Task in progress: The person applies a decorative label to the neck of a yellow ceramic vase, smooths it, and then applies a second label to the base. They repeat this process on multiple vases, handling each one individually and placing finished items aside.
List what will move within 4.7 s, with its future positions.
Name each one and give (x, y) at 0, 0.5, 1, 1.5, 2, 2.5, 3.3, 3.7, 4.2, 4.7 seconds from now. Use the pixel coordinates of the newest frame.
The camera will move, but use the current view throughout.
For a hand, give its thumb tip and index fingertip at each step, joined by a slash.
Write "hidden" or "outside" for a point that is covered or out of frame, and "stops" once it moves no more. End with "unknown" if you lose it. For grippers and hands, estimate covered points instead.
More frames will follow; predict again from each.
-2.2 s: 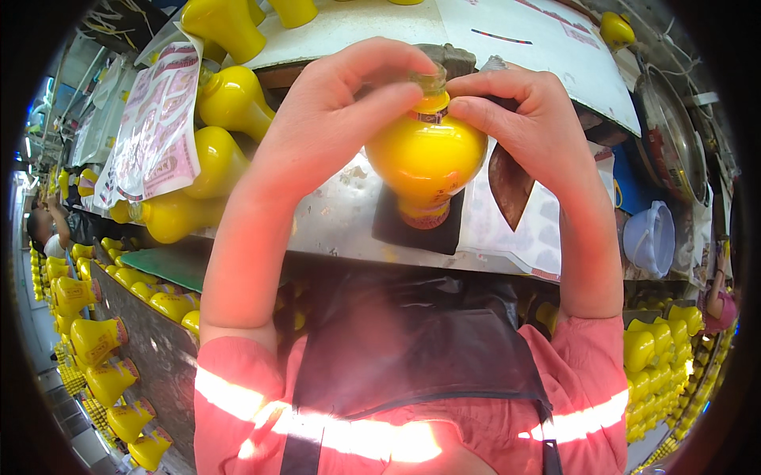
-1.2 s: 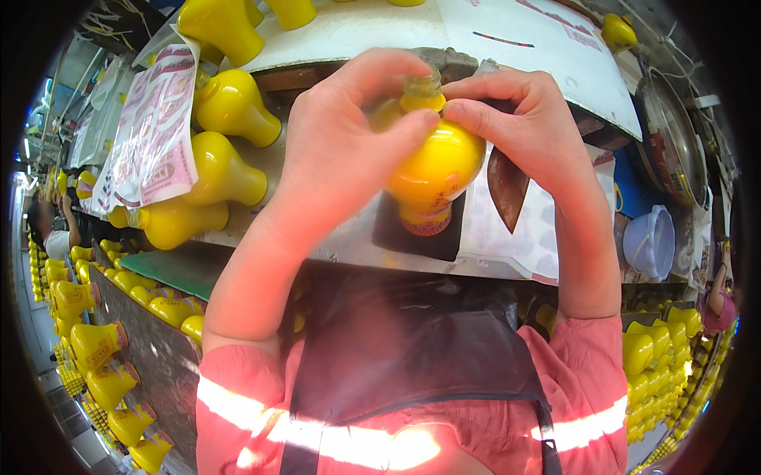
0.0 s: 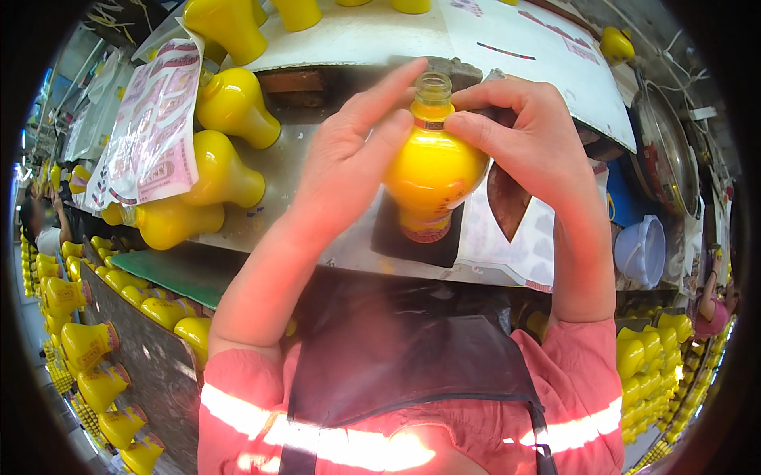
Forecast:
yellow ceramic vase: (432, 166) (432, 168) (433, 166) (433, 172) (431, 170) (435, 175) (430, 199) (451, 188) (435, 178) (435, 179)
flat brown scraper: (508, 199) (505, 201) (508, 199) (506, 201) (499, 204) (501, 230) (481, 276) (512, 243) (505, 218) (502, 218)
left hand: (409, 121)/(420, 72) (411, 117)/(421, 82) (424, 122)/(424, 78) (433, 129)/(426, 81) (412, 111)/(423, 75) (449, 112)/(442, 90) (448, 138)/(444, 117) (450, 125)/(459, 98) (429, 141)/(434, 78) (430, 137)/(435, 82)
right hand: (455, 123)/(455, 115) (455, 118)/(454, 116) (461, 120)/(455, 117) (453, 126)/(453, 115) (455, 122)/(456, 110) (485, 149)/(476, 129) (469, 198)/(453, 191) (491, 155)/(482, 128) (457, 136)/(447, 119) (453, 135)/(449, 117)

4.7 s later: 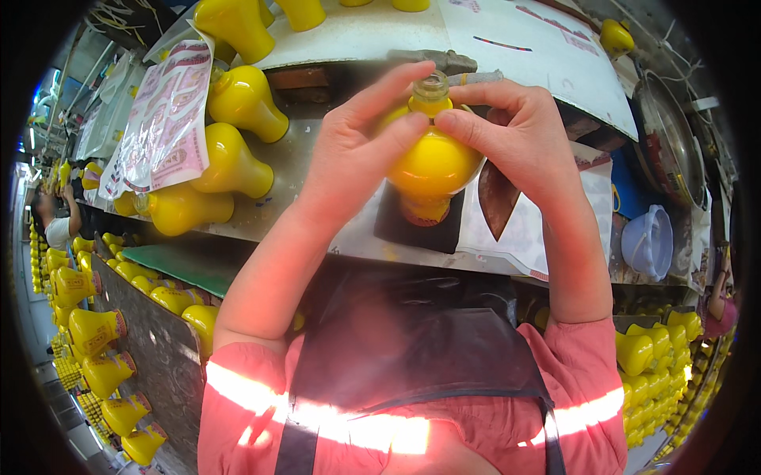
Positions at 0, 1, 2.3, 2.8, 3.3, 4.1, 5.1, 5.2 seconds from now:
flat brown scraper: (497, 197) (482, 234) (510, 205) (494, 219) (483, 245) (471, 254) (485, 237) (480, 242)
left hand: (422, 119)/(426, 69) (438, 108)/(433, 88) (423, 115)/(437, 70) (446, 102)/(443, 78) (447, 115)/(438, 93) (442, 122)/(435, 100) (436, 121)/(428, 100) (434, 120)/(426, 102)
right hand: (444, 117)/(442, 103) (477, 154)/(458, 136) (457, 122)/(454, 102) (479, 135)/(472, 108) (475, 160)/(462, 143) (466, 176)/(447, 163) (479, 159)/(464, 147) (474, 163)/(458, 150)

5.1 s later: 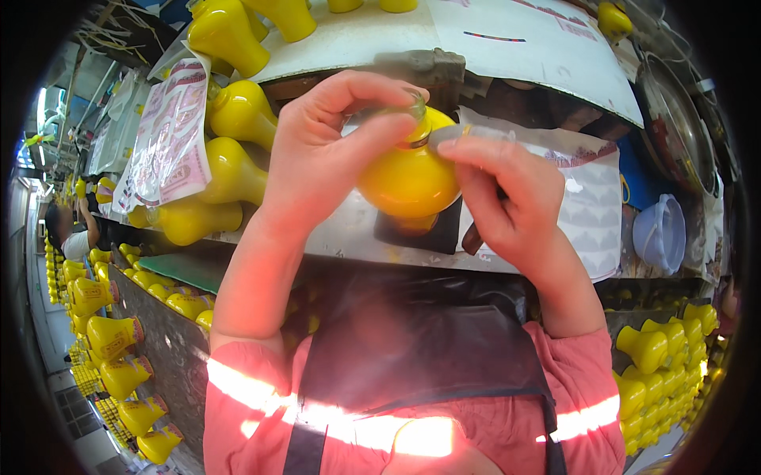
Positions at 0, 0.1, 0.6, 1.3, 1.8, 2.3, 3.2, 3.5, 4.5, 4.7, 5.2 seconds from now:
yellow ceramic vase: (408, 173) (406, 175) (413, 159) (418, 159) (412, 151) (419, 162) (407, 165) (410, 165) (402, 171) (417, 167) (405, 150)
flat brown scraper: (473, 237) (468, 243) (486, 205) (480, 170) (475, 191) (486, 192) (465, 221) (471, 213) (496, 237) (500, 241) (470, 248)
left hand: (415, 124)/(405, 103) (413, 123)/(404, 106) (386, 89)/(395, 72) (385, 110)/(385, 66) (370, 82)/(386, 65) (400, 98)/(397, 80) (388, 87)/(395, 77) (394, 87)/(397, 79) (394, 84)/(408, 84) (415, 108)/(407, 93) (382, 78)/(372, 69)
right hand: (464, 158)/(445, 148) (460, 163)/(439, 152) (443, 112)/(426, 94) (415, 98)/(421, 110) (437, 97)/(414, 76) (447, 103)/(426, 83) (437, 143)/(414, 123) (434, 137)/(417, 117) (425, 172)/(402, 160) (464, 133)/(443, 122) (462, 179)/(458, 163)

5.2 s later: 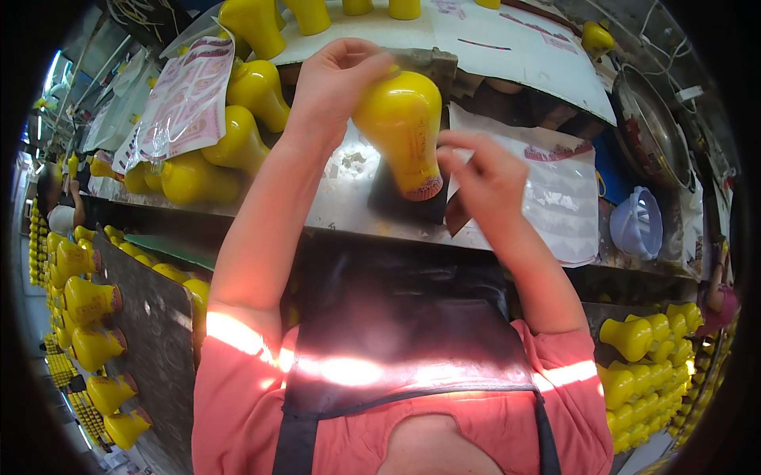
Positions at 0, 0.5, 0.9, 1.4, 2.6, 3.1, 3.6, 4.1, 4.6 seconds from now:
yellow ceramic vase: (402, 126) (391, 131) (397, 144) (176, 309) (108, 338) (101, 337) stops
yellow ceramic vase: hidden hidden hidden (247, 18) (247, 18) (247, 18) (256, 23) (353, 73) (421, 120)
flat brown scraper: (458, 211) (433, 100) (461, 71) (381, 55) (387, 96) (450, 137) (524, 178) (481, 184) (465, 191)
left hand: (391, 60)/(382, 54) (378, 57)/(368, 55) (371, 100)/(360, 90) (115, 340)/(97, 344) (76, 341)/(75, 342) (129, 83)/(122, 63) outside outside (419, 128)/(389, 88)
right hand: (451, 149)/(448, 136) (440, 97)/(439, 72) (463, 65)/(463, 36) (382, 45)/(366, 28) (379, 80)/(368, 70) (420, 104)/(409, 120) (493, 142)/(479, 153) (452, 135)/(449, 110) (435, 147)/(456, 104)

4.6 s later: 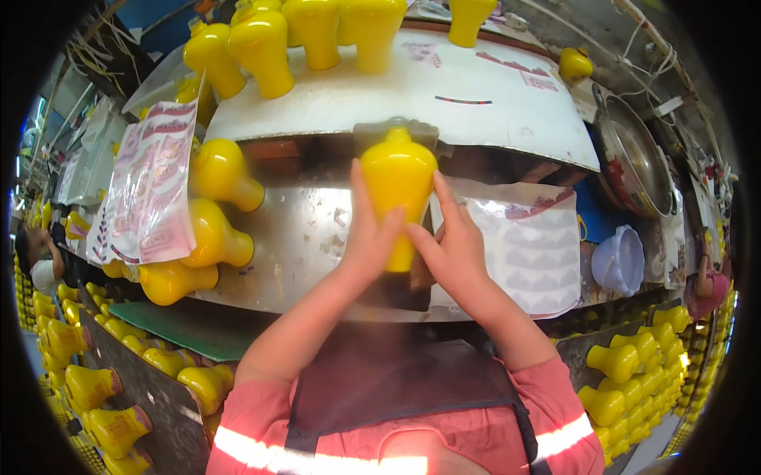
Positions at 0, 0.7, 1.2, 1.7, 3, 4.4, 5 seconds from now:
yellow ceramic vase: (398, 190) (392, 192) (381, 194) (379, 202) (380, 187) (397, 193) (397, 193)
flat brown scraper: (449, 278) (431, 279) (531, 214) (570, 173) (513, 279) hidden (487, 347)
pink patterned decal strip: (539, 205) (539, 205) (539, 205) (539, 205) (545, 212) (507, 265) (479, 265)
left hand: (398, 211)/(363, 163) (402, 220)/(354, 170) (388, 229)/(345, 180) (385, 239)/(361, 188) (386, 216)/(365, 177) (435, 289)/(443, 282) (471, 273)/(475, 256)
right hand: (416, 228)/(436, 177) (433, 231)/(440, 201) (536, 172)/(533, 167) (569, 130)/(568, 130) (524, 251)/(521, 232) (477, 317)/(480, 302) (489, 289)/(476, 263)

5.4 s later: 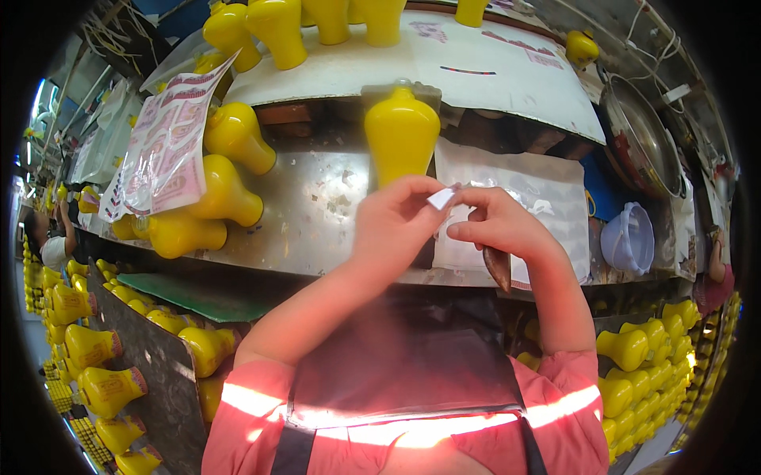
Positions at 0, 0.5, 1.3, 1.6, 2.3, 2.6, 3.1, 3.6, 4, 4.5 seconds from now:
flat brown scraper: (498, 264) (490, 238) (472, 249) (443, 262) (445, 261) (451, 262) (438, 262) (446, 259) (438, 264) (437, 262)
pink patterned decal strip: (445, 198) (395, 209) (406, 214) (410, 216) (411, 219) (408, 213) (407, 211) (407, 212) (406, 217) (408, 220)
left hand: (438, 205)/(440, 189) (364, 198)/(350, 183) (367, 195)/(352, 167) (399, 209)/(375, 163) (400, 214)/(374, 168) (384, 199)/(375, 165) (397, 201)/(378, 160) (391, 194)/(373, 155) (394, 206)/(374, 166) (395, 211)/(375, 170)
right hand: (454, 230)/(445, 213) (437, 211)/(444, 216) (434, 195)/(444, 164) (413, 215)/(435, 168) (420, 214)/(438, 167) (431, 203)/(436, 166) (416, 203)/(434, 163) (420, 203)/(435, 166) (412, 208)/(434, 169) (413, 212)/(433, 167)

